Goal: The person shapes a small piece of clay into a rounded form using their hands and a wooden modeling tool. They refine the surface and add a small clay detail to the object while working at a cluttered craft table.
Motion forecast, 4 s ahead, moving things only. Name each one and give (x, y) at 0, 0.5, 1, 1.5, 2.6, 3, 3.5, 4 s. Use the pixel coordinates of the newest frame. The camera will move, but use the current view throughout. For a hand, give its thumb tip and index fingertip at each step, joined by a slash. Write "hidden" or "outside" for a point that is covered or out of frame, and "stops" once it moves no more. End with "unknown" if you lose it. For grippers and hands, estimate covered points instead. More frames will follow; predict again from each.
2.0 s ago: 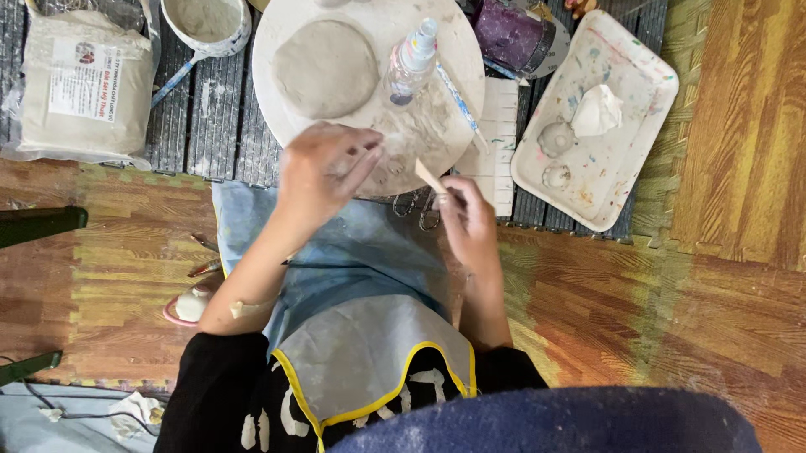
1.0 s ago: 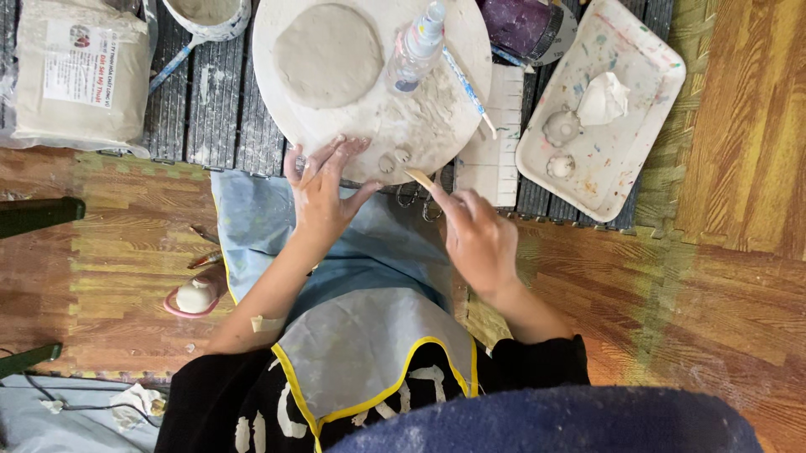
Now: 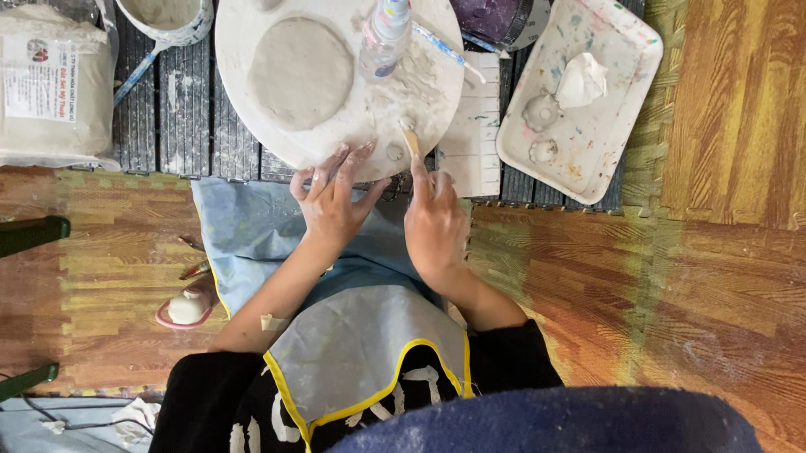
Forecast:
wooden modeling tool: (416, 151) (412, 163) (375, 183) (370, 187) (356, 182) stops
small clay piece: (394, 151) (394, 151) (348, 162) (343, 171) (322, 201) (336, 211) (296, 218) (302, 206)
small clay piece: (407, 125) (394, 136) hidden hidden hidden hidden hidden hidden
left hand: (382, 177)/(363, 150) (350, 178)/(337, 140) (358, 159)/(340, 119) (362, 165)/(331, 113) (345, 187)/(364, 161) (355, 200)/(362, 160) (352, 211)/(321, 135) (345, 201)/(319, 135)
right hand: (423, 189)/(419, 158) (430, 184)/(429, 168) (410, 196)/(399, 179) (406, 201)/(394, 181) (348, 197)/(375, 175) (389, 178)/(383, 171) (375, 195)/(348, 188) (382, 197)/(364, 180)

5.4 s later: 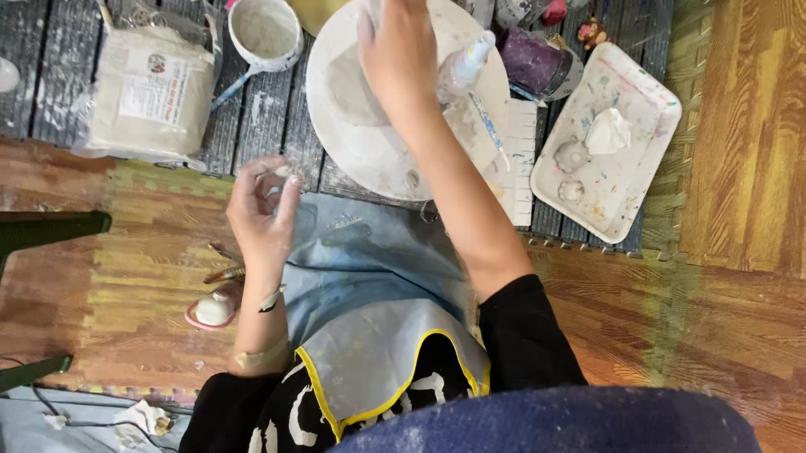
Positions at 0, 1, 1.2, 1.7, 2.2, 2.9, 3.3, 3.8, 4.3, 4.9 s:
small clay piece: (283, 170) (279, 165) (270, 156) (331, 187) (361, 189) (361, 174) (360, 167) stops
rounded two-lobed clay figure: hidden hidden (323, 11) (381, 183) (400, 193) (401, 204) (359, 195) (360, 199) (367, 206) (366, 203)
blue and white double-ended sculpting tool: (489, 126) (489, 126) (489, 126) (489, 126) (489, 126) (489, 126) (489, 126) (539, 159) (483, 216) (465, 214)
left hand: (298, 179)/(281, 159) (281, 173)/(265, 153) (273, 166)/(260, 145) (334, 192)/(320, 183) (361, 198)/(342, 166) (376, 220)/(364, 160) (366, 219)/(371, 194) (377, 216)/(367, 182) (385, 222)/(371, 184) (374, 214)/(367, 180)
right hand: (359, 12)/outside (370, 21)/outside (311, 34)/outside (361, 199)/(395, 158) (407, 204)/(405, 164) (391, 220)/(410, 182) (471, 148)/(480, 136) (544, 150)/(540, 138) (487, 216)/(482, 209) (451, 209)/(453, 201)

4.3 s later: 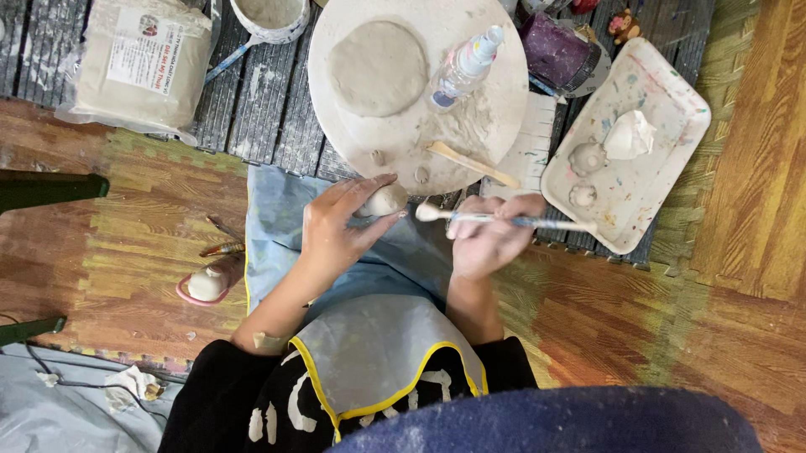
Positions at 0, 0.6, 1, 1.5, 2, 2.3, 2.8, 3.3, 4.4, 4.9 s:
rounded two-lobed clay figure: (384, 199) (384, 195) (384, 196) (382, 195) (382, 194) (379, 198) (368, 194) (328, 187) (269, 217) (263, 208)
blue and white double-ended sculpting tool: (506, 220) (486, 216) (482, 216) (478, 229) (476, 228) (484, 212) (561, 200) (484, 163) stops
left hand: (400, 216)/(390, 176) (390, 207)/(387, 172) (392, 208)/(388, 171) (389, 205)/(386, 169) (386, 206)/(385, 169) (393, 211)/(382, 176) (386, 211)/(370, 164) (348, 202)/(334, 160) (291, 221)/(262, 188) (288, 213)/(254, 182)
right hand: (506, 220)/(501, 212) (470, 209)/(472, 201) (467, 208)/(468, 201) (459, 227)/(465, 213) (456, 225)/(459, 210) (471, 209)/(468, 200) (541, 167)/(543, 166) (567, 76)/(570, 58) unknown

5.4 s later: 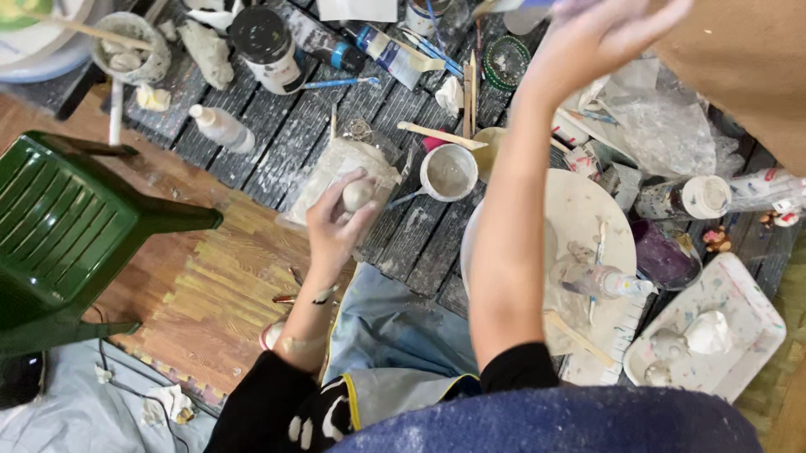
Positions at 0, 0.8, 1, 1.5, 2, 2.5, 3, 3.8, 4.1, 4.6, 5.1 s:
small clay piece: (485, 233) (485, 233) (485, 233) (485, 233) (485, 233) (485, 233) (485, 233) (485, 233) (485, 233) (492, 245) (499, 257)
rounded two-lobed clay figure: (359, 195) (388, 198) (389, 197) (392, 197) (391, 197) (399, 194) (400, 203) (388, 203) (392, 212) (426, 235) (445, 261)
thin blue paintbrush: (529, 4) (487, 152) (482, 154) (463, 153) (451, 142) (464, 148) (575, 105) hidden hidden hidden hidden
left hand: (374, 209)/(359, 177) (407, 211)/(394, 174) (407, 211)/(395, 173) (408, 208)/(394, 176) (407, 208)/(395, 176) (412, 205)/(401, 175) (415, 218)/(409, 183) (398, 209)/(394, 188) (395, 212)/(399, 198) (429, 244)/(431, 221) (454, 276)/(453, 248)
right hand: outside (544, 129)/(532, 115) (547, 129)/(535, 116) (506, 127)/(502, 118) (496, 101)/(493, 88) (509, 117)/(503, 103) (608, 103)/(599, 92) (526, 101)/(535, 101) (499, 241)/(513, 229) (470, 248)/(480, 235) (479, 268)/(493, 267)

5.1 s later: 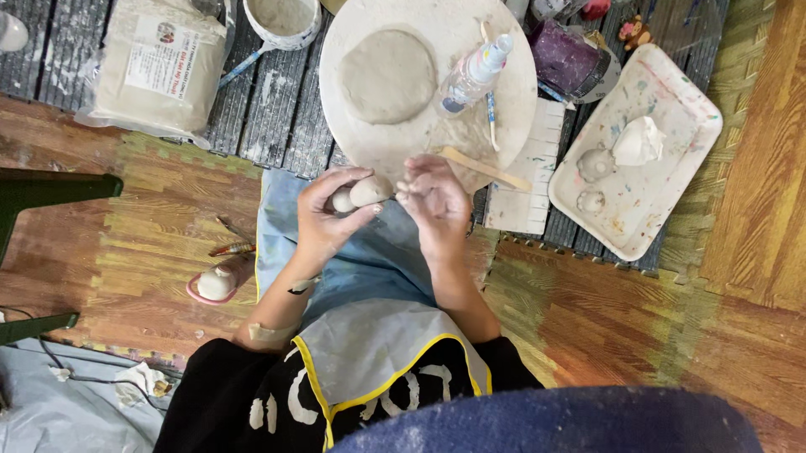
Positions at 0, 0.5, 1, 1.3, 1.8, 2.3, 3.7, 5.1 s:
wooden modeling tool: (486, 169) (486, 169) (486, 169) (486, 169) (486, 169) (486, 169) (486, 169) (464, 155)
small clay piece: (403, 187) (398, 189) (400, 193) (399, 192) (400, 190) (401, 190) (396, 175) (401, 149)
rounded two-lobed clay figure: (363, 194) (366, 200) (371, 204) (370, 204) (373, 202) (376, 203) (380, 193) (377, 164)
left hand: (379, 208)/(367, 176) (391, 208)/(373, 174) (394, 212)/(377, 176) (396, 213)/(379, 177) (396, 209)/(380, 177) (398, 212)/(382, 183) (392, 201)/(393, 182) (388, 168)/(386, 150)
right hand: (401, 192)/(415, 187) (399, 197)/(409, 187) (401, 200)/(407, 190) (404, 197)/(410, 186) (409, 191)/(413, 183) (407, 194)/(408, 182) (400, 198)/(403, 171) (445, 181)/(461, 156)

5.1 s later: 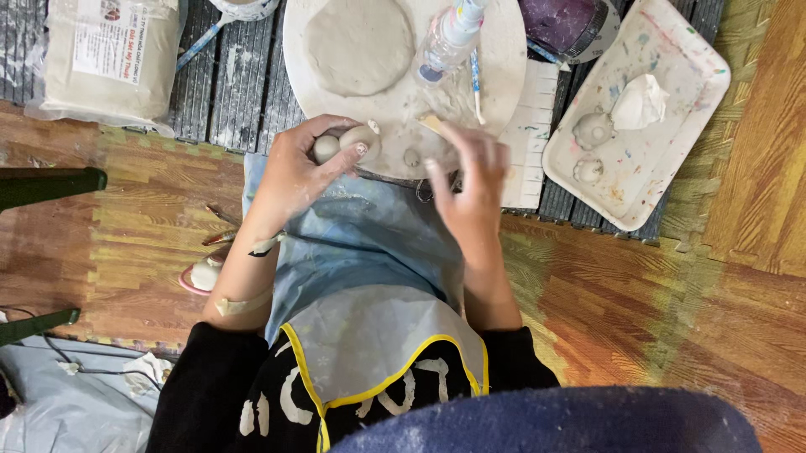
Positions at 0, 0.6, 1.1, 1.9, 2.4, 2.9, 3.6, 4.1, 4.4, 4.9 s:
wooden modeling tool: (443, 128) (480, 125) (482, 162) (500, 128) (463, 159) (434, 170) (412, 148) (449, 145) stops
small clay piece: (373, 127) (404, 146) (438, 169) (440, 168) (404, 145) (390, 126) (351, 122) (343, 120) (345, 110) (349, 111)
small clay piece: (412, 157) (412, 157) (474, 135) (494, 102) (440, 143) (412, 153) (381, 139) (372, 146) (373, 159) (380, 131)
rounded two-lobed clay figure: (349, 146) (381, 162) (418, 183) (429, 188) (382, 166) (362, 148) (320, 147) (315, 145) (322, 140) (334, 142)
left hand: (361, 150)/(359, 129) (390, 169)/(389, 149) (423, 187)/(425, 168) (431, 190)/(433, 170) (390, 171)/(388, 151) (377, 168)/(367, 123) (309, 150)/(333, 127) (305, 149)/(327, 124) (329, 147)/(326, 122) (360, 157)/(332, 115)
right hand: (426, 158)/(442, 129) (484, 140)/(490, 127) (484, 177)/(488, 175) (497, 146)/(506, 139) (463, 174)/(465, 161) (445, 191)/(434, 167) (401, 153)/(408, 115) (378, 162)/(376, 141) (377, 169)/(380, 151) (383, 140)/(388, 123)

